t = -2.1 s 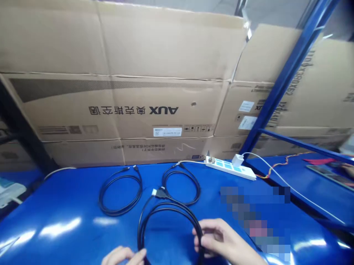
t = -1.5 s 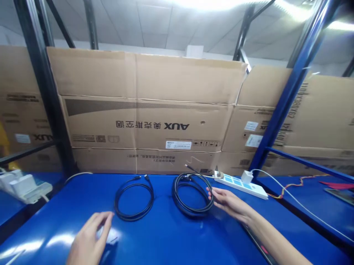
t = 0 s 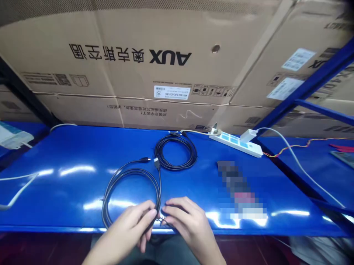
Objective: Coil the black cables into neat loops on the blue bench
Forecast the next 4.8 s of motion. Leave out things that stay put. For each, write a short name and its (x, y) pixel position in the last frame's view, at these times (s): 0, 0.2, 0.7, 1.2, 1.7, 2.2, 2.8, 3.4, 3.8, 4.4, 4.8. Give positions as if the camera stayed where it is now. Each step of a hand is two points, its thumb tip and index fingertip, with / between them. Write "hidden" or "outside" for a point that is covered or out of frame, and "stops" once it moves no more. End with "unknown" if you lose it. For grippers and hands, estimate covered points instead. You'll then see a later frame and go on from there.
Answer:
coiled black cable: (132, 199) (132, 199) (120, 199) (139, 200) (141, 198) (142, 200) (141, 199) (137, 196) (135, 197) (139, 197) (138, 198)
black twist tie: (163, 219) (158, 219) (149, 217) (159, 215) (170, 212) (171, 212) (172, 211) (168, 206) stops
left hand: (161, 209)/(155, 228) (133, 199)/(134, 192) (97, 188)/(91, 187) (168, 216)/(170, 197) (163, 203)/(163, 188) (173, 205)/(171, 217) (172, 208)/(171, 218) (170, 198)/(165, 206) (169, 196)/(163, 206) (170, 200)/(168, 215) (169, 202)/(167, 215)
right hand: (165, 217)/(161, 209) (167, 212)/(164, 210) (169, 208)/(162, 201) (179, 207)/(175, 195) (173, 210)/(168, 211) (171, 220)/(169, 215) (175, 207)/(173, 217) (171, 211)/(165, 210) (171, 208)/(165, 209) (176, 205)/(167, 209) (173, 203)/(171, 212)

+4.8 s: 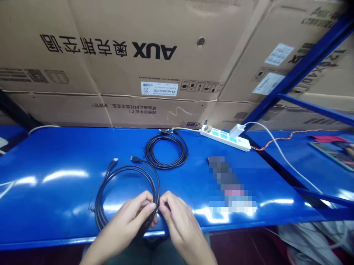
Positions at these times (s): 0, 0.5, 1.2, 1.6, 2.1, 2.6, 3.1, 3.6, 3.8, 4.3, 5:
coiled black cable: (127, 201) (130, 201) (132, 205) (131, 203) (131, 199) (121, 198) (112, 201) (115, 198) stops
black twist tie: (158, 208) (169, 195) (175, 180) stops
black twist tie: (91, 208) (94, 204) hidden hidden (158, 220) (146, 212) (148, 200) (149, 201) stops
left hand: (158, 203)/(156, 217) (160, 209)/(158, 204) (103, 197)/(96, 194) unknown
right hand: (163, 204)/(160, 214) (174, 191)/(169, 199) (190, 183)/(190, 173) (189, 185)/(188, 173) (188, 187)/(182, 178) (186, 188)/(179, 183) (185, 188)/(179, 185) (155, 204)/(148, 198) (157, 205)/(146, 197) (154, 203)/(149, 201) (160, 202)/(147, 194)

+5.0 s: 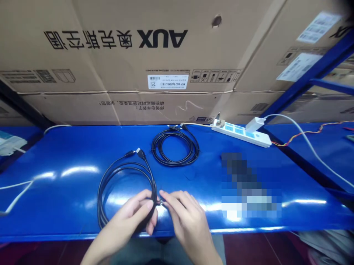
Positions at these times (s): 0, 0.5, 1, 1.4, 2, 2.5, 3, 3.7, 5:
black twist tie: (160, 202) (161, 208) (163, 214) (162, 204) (160, 202) (159, 207) (160, 210) (159, 200) (166, 201)
left hand: (156, 199)/(156, 212) (162, 205)/(156, 210) (164, 212)/(159, 216) (160, 203)/(159, 208) (158, 200)/(157, 206) (161, 203)/(157, 208) (157, 204)/(164, 193) (154, 193)/(157, 184) (157, 208)/(163, 194)
right hand: (172, 202)/(159, 193) (174, 204)/(159, 206) (169, 207)/(165, 222) (171, 200)/(170, 194) (165, 210)/(162, 204) (165, 209)/(157, 203) (169, 208)/(158, 212) (166, 207)/(163, 192) (171, 196)/(164, 192)

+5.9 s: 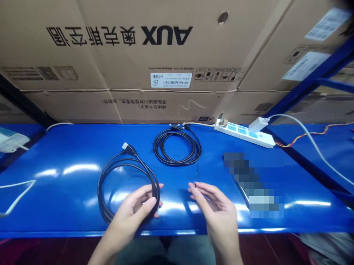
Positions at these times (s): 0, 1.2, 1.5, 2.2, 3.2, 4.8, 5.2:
coiled black cable: (129, 192) (147, 196) (155, 196) (173, 192) (196, 211) hidden hidden
black twist tie: (195, 185) hidden hidden hidden hidden hidden (212, 171)
left hand: (158, 192)/(163, 183) (127, 180)/(122, 166) (128, 177)/(133, 169) (140, 180)/(132, 173) (70, 181)/(66, 182) unknown
right hand: (193, 187)/(194, 184) (181, 179)/(176, 167) (192, 180)/(187, 167) (212, 180)/(209, 173) (284, 195)/(286, 189) (214, 161)/(212, 155) (217, 169)/(210, 172)

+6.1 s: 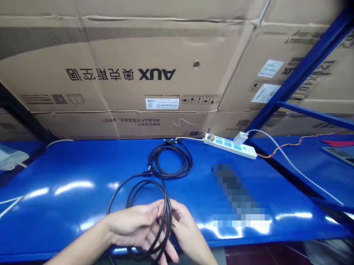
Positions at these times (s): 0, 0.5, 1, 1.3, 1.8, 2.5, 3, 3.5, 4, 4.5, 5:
coiled black cable: (141, 219) (139, 215) (137, 212) (135, 214) (136, 213) (138, 214) (136, 213) (133, 209) (135, 210) (133, 212) (132, 212)
black twist tie: (172, 224) hidden hidden hidden (174, 217) (170, 206) (171, 214) (169, 209) (167, 214) stops
left hand: (160, 208)/(179, 207) (156, 226)/(177, 204) (154, 198)/(173, 195) (152, 191)/(173, 194) (163, 209)/(173, 204) (165, 213)/(179, 208) (172, 222)/(173, 217) (174, 213)/(172, 203) (167, 208)/(169, 207) (165, 204)/(167, 204) (164, 204)/(162, 208)
right hand: (159, 207)/(154, 214) (160, 218)/(151, 215) (172, 204)/(172, 194) (169, 205)/(169, 195) (181, 208)/(182, 194) (173, 201)/(171, 195) (171, 207)/(178, 203) (169, 207)/(169, 199) (172, 210)/(163, 212) (175, 221)/(173, 195) (167, 218)/(167, 206)

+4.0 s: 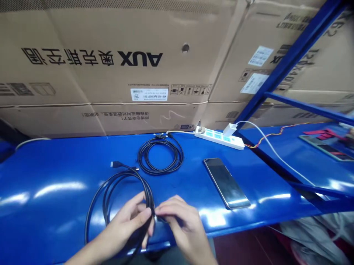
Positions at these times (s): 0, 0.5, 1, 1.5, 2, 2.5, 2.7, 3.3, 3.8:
black twist tie: (155, 214) (156, 214) (155, 216) (154, 211) (164, 207) (159, 211) (163, 209) (159, 217) (159, 218)
left hand: (156, 208)/(158, 205) (153, 204)/(157, 202) (152, 205)/(151, 208) (153, 207)/(154, 209) (157, 215)/(164, 208) (158, 217)/(165, 208) (158, 217)/(163, 209) (156, 218)/(161, 216) (158, 218)/(160, 221)
right hand: (161, 209)/(151, 213) (163, 223)/(163, 193) (155, 220)/(156, 205) (158, 208)/(149, 205) (166, 199)/(163, 202) (157, 210)/(157, 201) (160, 207)/(165, 193) (159, 214)/(160, 203) (158, 220)/(155, 215)

